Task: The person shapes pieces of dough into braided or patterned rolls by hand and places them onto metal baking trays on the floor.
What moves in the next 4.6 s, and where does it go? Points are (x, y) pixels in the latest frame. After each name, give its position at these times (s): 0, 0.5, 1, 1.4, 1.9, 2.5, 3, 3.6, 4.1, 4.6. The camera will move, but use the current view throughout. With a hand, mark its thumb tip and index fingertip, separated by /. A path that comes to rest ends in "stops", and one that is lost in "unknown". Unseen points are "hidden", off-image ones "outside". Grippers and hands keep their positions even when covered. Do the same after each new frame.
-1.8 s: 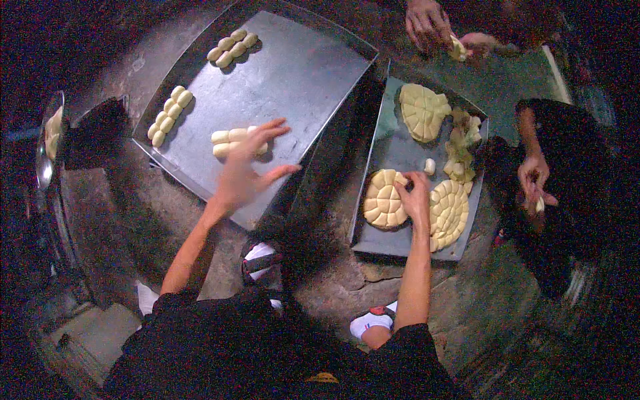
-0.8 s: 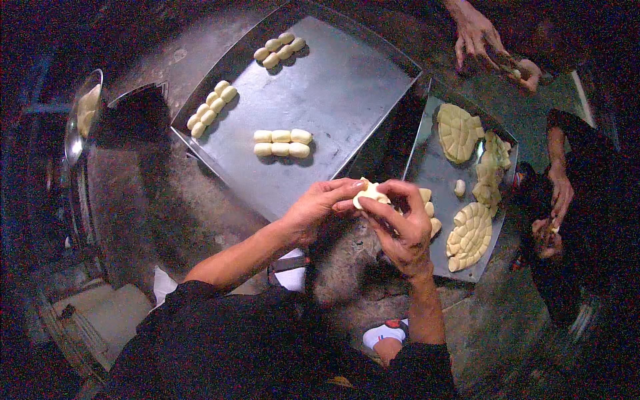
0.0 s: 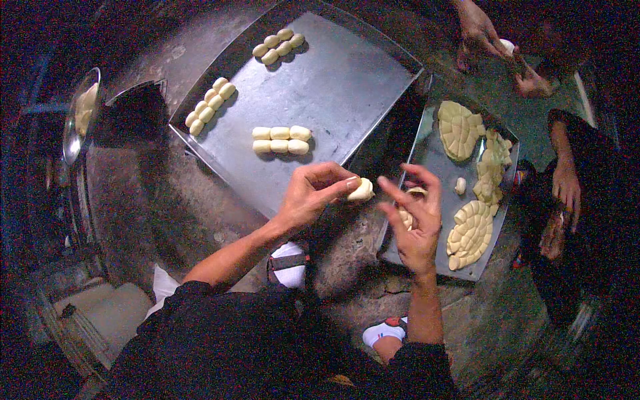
small dough piece: (360, 189) (353, 205) (312, 174) (320, 145) (314, 146) stops
small dough piece: hidden hidden hidden hidden hidden (419, 193) (454, 174) (363, 197) (356, 190) (347, 205)
left hand: (355, 184)/(355, 182) (357, 213)/(365, 191) (317, 166)/(324, 158) (307, 147)/(311, 113) (292, 153)/(300, 124) (404, 236)/(414, 211) (414, 209)/(418, 206) (359, 196)/(358, 183) (349, 184)/(354, 187) (356, 217)/(361, 185)
right hand: (377, 206)/(380, 181) (359, 218)/(361, 207) (320, 207)/(312, 179) (324, 150)/(322, 138) (341, 144)/(348, 130) (420, 197)/(420, 184) (455, 183)/(465, 161) (369, 207)/(374, 201) (360, 202)/(362, 178) (355, 207)/(359, 202)

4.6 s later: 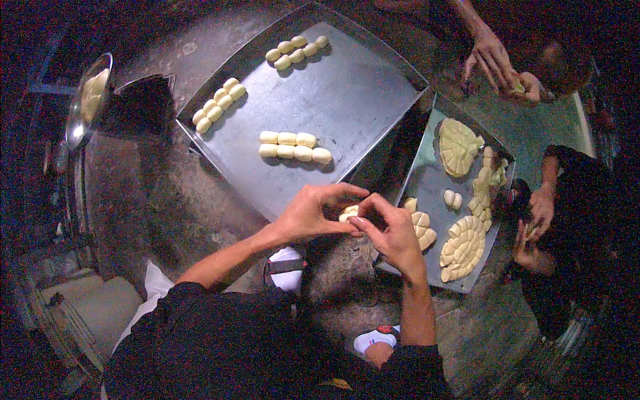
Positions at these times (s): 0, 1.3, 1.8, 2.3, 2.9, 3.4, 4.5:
double row of dough rolls: (288, 146) (281, 145) (288, 155) (298, 172) stops
small dough piece: hidden hidden hidden hidden hidden (403, 209) (365, 215)
left hand: (359, 226)/(365, 195) (265, 158)/(272, 126) (277, 138)/(286, 125) (311, 148)/(334, 141) (282, 172)/(285, 151) (387, 245)/(393, 224) (368, 211)/(369, 201)
right hand: (358, 216)/(362, 211) (291, 167)/(284, 129) (285, 142)/(289, 141) (305, 173)/(317, 171) (460, 209)/(457, 201) (402, 211)/(406, 197) (371, 233)/(378, 224)

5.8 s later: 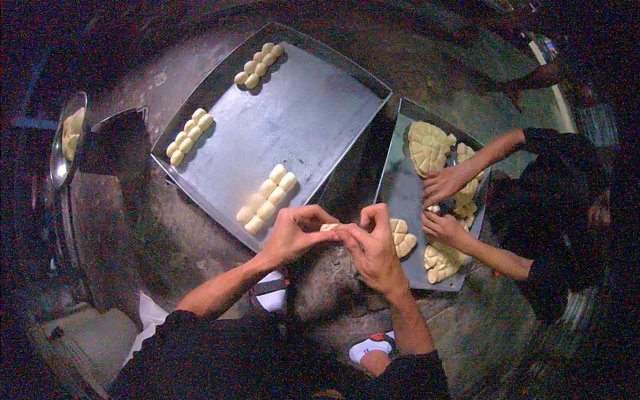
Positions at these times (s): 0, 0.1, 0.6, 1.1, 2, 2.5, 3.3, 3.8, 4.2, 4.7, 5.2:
small dough piece: (330, 229) (330, 230) (420, 190) (400, 196) stops
small dough piece: hidden hidden hidden (413, 242) (399, 232) (367, 239) (363, 254) (344, 228) (415, 183) (406, 181) (401, 189)
left hand: (337, 233)/(333, 224) (332, 223)/(329, 221) (349, 207)/(350, 179) (373, 274)/(385, 257) (374, 211)/(380, 228) (359, 242)/(365, 225) (358, 261)/(366, 240) (337, 223)/(342, 217) (338, 210)/(347, 198) (326, 218)/(342, 216) (343, 234)/(354, 233)
right hand: (343, 239)/(341, 223) (339, 245)/(335, 223) (411, 197)/(420, 184) (409, 243)/(413, 237) (388, 250)/(397, 234) (364, 244)/(371, 236) (354, 257)/(359, 251) (339, 258)/(338, 235) (402, 188)/(407, 171) (396, 194)/(398, 175) (395, 196)/(405, 182)

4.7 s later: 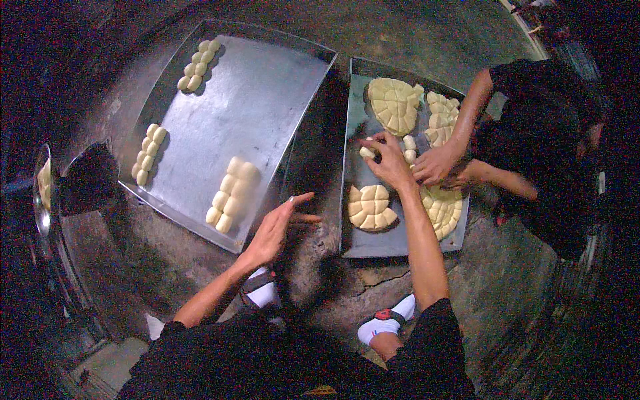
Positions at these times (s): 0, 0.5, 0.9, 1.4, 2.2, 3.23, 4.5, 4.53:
small dough piece: hidden (392, 217) (390, 218) (423, 220) (312, 227) (313, 229) (371, 172) (371, 172)
left hand: (289, 201)/(309, 195) (310, 214)/(326, 211) (324, 224)/(333, 218) (328, 226)/(336, 223) (319, 235)/(319, 213) (313, 222)/(314, 212) (305, 210)/(310, 191) (306, 210)/(311, 192)
right hand: (367, 159)/(365, 139) (366, 161)/(374, 145) (388, 217)/(392, 208) (418, 234)/(418, 217) (328, 227)/(331, 218) (317, 240)/(320, 208) (385, 223)/(389, 217) (381, 223)/(386, 217)

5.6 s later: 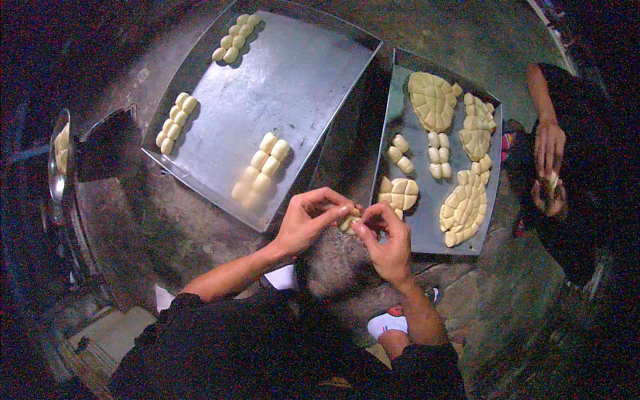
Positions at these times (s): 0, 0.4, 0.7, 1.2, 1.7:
small dough piece: (350, 222) (345, 209) (356, 216) (345, 223) (388, 167)
left hand: (349, 212)/(349, 203) (343, 202)/(345, 196) (347, 201)/(360, 205) (348, 221)/(349, 208) (352, 204)/(351, 169)
right hand: (355, 227)/(362, 218) (359, 219)/(361, 195) (359, 224)/(360, 206) (352, 228)/(354, 214) (394, 176)/(395, 160)

